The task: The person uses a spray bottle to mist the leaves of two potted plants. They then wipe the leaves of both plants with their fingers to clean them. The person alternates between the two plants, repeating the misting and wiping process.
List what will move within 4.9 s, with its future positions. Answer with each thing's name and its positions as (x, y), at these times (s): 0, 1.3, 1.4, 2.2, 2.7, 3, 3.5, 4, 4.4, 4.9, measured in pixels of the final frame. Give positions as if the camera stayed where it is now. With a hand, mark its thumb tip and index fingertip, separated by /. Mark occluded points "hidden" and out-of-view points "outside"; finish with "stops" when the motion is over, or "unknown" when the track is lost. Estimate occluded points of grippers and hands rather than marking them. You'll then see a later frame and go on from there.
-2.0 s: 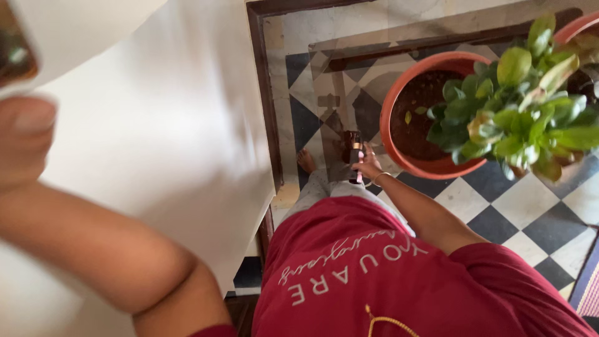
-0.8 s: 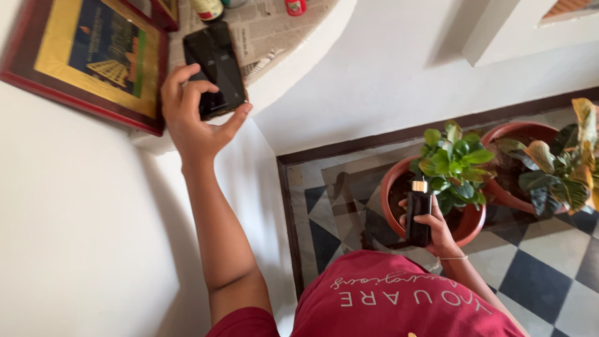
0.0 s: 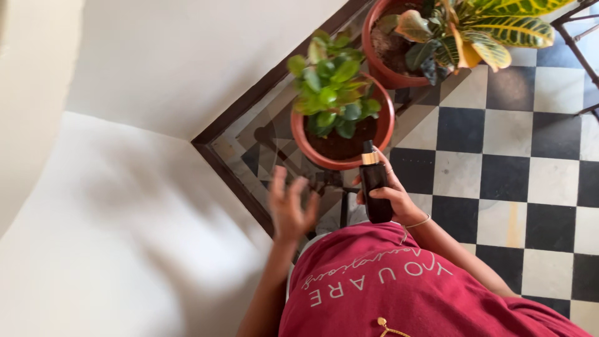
black spray bottle with gold collar and pink label: (375, 187) (417, 172) (417, 173) (429, 162) (408, 154) (412, 148) (394, 134) (401, 134) (381, 138) (360, 141)
left hand: (313, 194)/(302, 182) (382, 193)/(381, 200) (382, 193)/(381, 201) (374, 189)/(359, 194) (371, 157)/(368, 159) (370, 156)/(371, 155) (366, 184)/(368, 186) (366, 180)/(361, 180) (390, 164)/(380, 152) (351, 143)/(378, 153)
right hand: (373, 195)/(372, 146) (408, 185)/(407, 135) (407, 185)/(405, 134) (421, 170)/(411, 116) (413, 142)/(366, 132) (407, 124)/(365, 141) (396, 106)/(363, 101) (398, 125)/(356, 94) (380, 137)/(356, 88) (364, 151)/(354, 81)

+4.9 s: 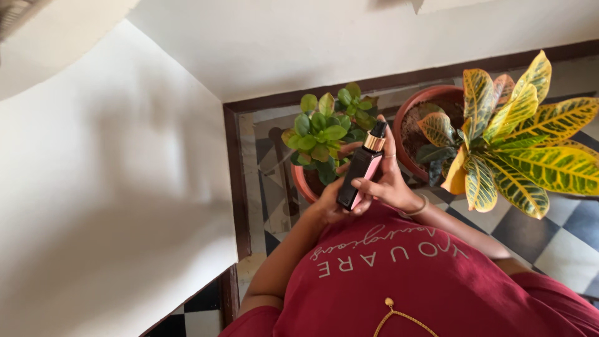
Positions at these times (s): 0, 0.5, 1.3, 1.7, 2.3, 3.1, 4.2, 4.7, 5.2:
black spray bottle with gold collar and pink label: (361, 172) (404, 158) (382, 165) (384, 173) (382, 160) (382, 156) (376, 170) (379, 173) (381, 164)
left hand: (353, 170)/(370, 191) (292, 165)/(290, 145) (320, 173)/(296, 133) (339, 177)/(334, 157) (342, 176)/(338, 156) (343, 177)/(337, 158) (333, 171)/(331, 169) (341, 172)/(338, 162) (348, 174)/(343, 160)
right hand: (359, 181)/(383, 121) (424, 124)/(402, 106) (367, 162)/(378, 115) (367, 168)/(375, 121) (364, 158)/(374, 121) (360, 156)/(373, 119) (362, 162)/(361, 127) (358, 162)/(363, 123) (371, 156)/(362, 121)

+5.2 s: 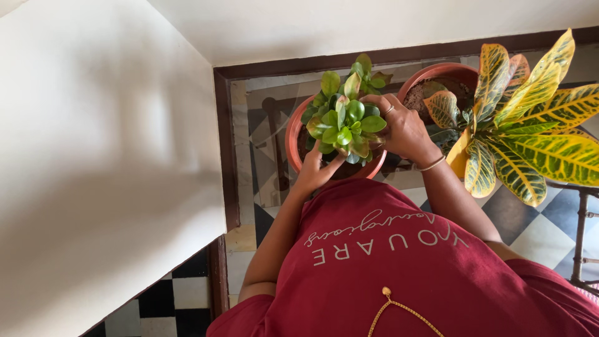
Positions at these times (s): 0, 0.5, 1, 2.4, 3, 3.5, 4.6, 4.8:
black spray bottle with gold collar and pink label: (380, 147) (384, 136) (377, 126) (369, 130) (366, 139) (386, 163) (339, 186) (331, 194)
left hand: (345, 156)/(340, 141) (345, 155)/(340, 138) (330, 141)/(324, 122) (330, 148)/(320, 134) (327, 153)/(314, 137) (360, 185)/(349, 152) (334, 193)/(339, 145) (322, 192)/(340, 158)
right hand: (370, 138)/(365, 100) (367, 141)/(368, 102) (367, 134)/(368, 100) (350, 125)/(355, 92) (340, 136)/(345, 101) (376, 173)/(389, 113) (341, 185)/(349, 155) (347, 191)/(349, 153)

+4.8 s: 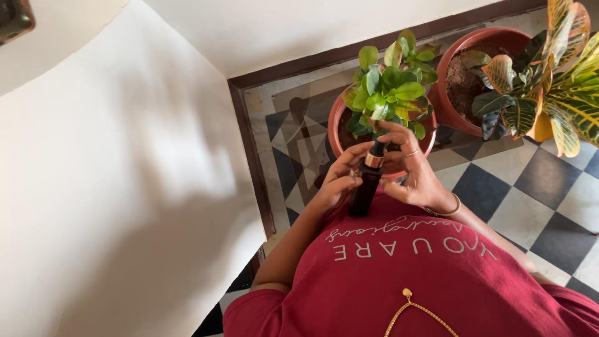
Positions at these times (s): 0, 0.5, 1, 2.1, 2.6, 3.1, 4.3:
black spray bottle with gold collar and pink label: (367, 183) (343, 184) (334, 177) (338, 173) (331, 157) (334, 152) (336, 145)
left hand: (358, 182)/(372, 145) (345, 173)/(317, 134) (334, 164)/(301, 135) (332, 159)/(290, 137) (336, 143)/(289, 123) (340, 139)/(295, 108) (340, 124)/(306, 94)
right hand: (385, 177)/(383, 137) (362, 178)/(362, 137) (381, 162)/(377, 130) (388, 163)/(370, 134) (387, 159)/(369, 127) (401, 143)/(394, 112) (411, 142)/(396, 133)

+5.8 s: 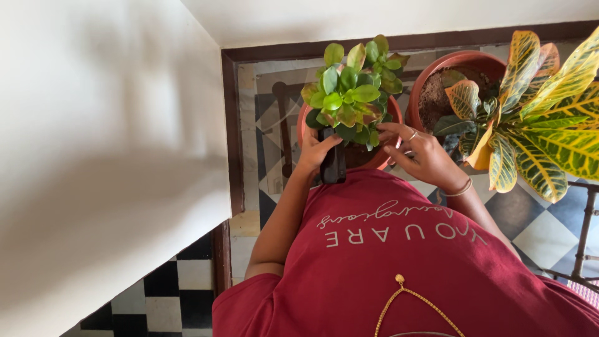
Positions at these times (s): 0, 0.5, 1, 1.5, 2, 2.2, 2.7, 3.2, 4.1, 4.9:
black spray bottle with gold collar and pink label: (331, 157) (337, 158) (334, 158) (330, 163) (328, 161) (324, 154) (309, 150) (311, 149) (320, 146) (300, 126)
left hand: (340, 136)/(331, 112) (351, 145)/(339, 116) (352, 148)/(345, 118) (346, 154)/(344, 124) (344, 152)/(341, 125) (338, 145)/(335, 116) (317, 132)/(303, 103) (310, 129)/(297, 105) (321, 126)/(289, 96) (314, 113)/(285, 57)
right hand: (388, 149)/(382, 126) (388, 146)/(395, 144) (386, 156)/(393, 157) (386, 170)/(388, 159) (381, 181)/(382, 167) (380, 182)/(379, 172) (375, 162)/(374, 152) (383, 145)/(380, 137) (373, 135)/(367, 115) (373, 65)/(369, 38)

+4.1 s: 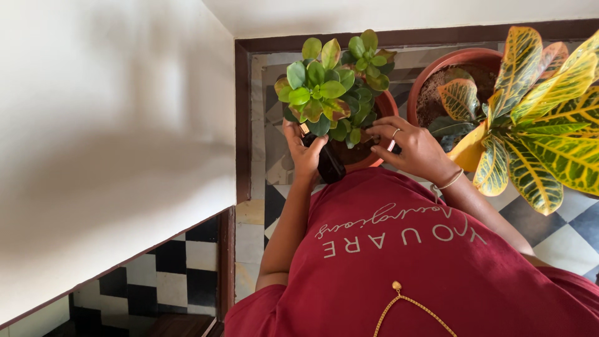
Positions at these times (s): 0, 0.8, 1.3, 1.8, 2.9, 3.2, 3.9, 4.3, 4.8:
black spray bottle with gold collar and pink label: (323, 157) (303, 137) (304, 141) (304, 141) (310, 152) (310, 149) (312, 149) (314, 151) (334, 150)
left hand: (325, 137)/(294, 106) (317, 124)/(290, 68) (314, 129)/(308, 89) (304, 112)/(312, 97) (307, 114)/(322, 108) (307, 117)/(320, 108) (310, 112)/(322, 107) (310, 111)/(318, 100) (318, 134)/(320, 126)
right hand: (375, 150)/(370, 130) (379, 79)/(375, 52) (357, 55)/(355, 47) outside (368, 70)/(367, 63) (366, 68)/(369, 66) (375, 62)/(383, 85) (367, 74)/(370, 95) (328, 167)/(335, 116)

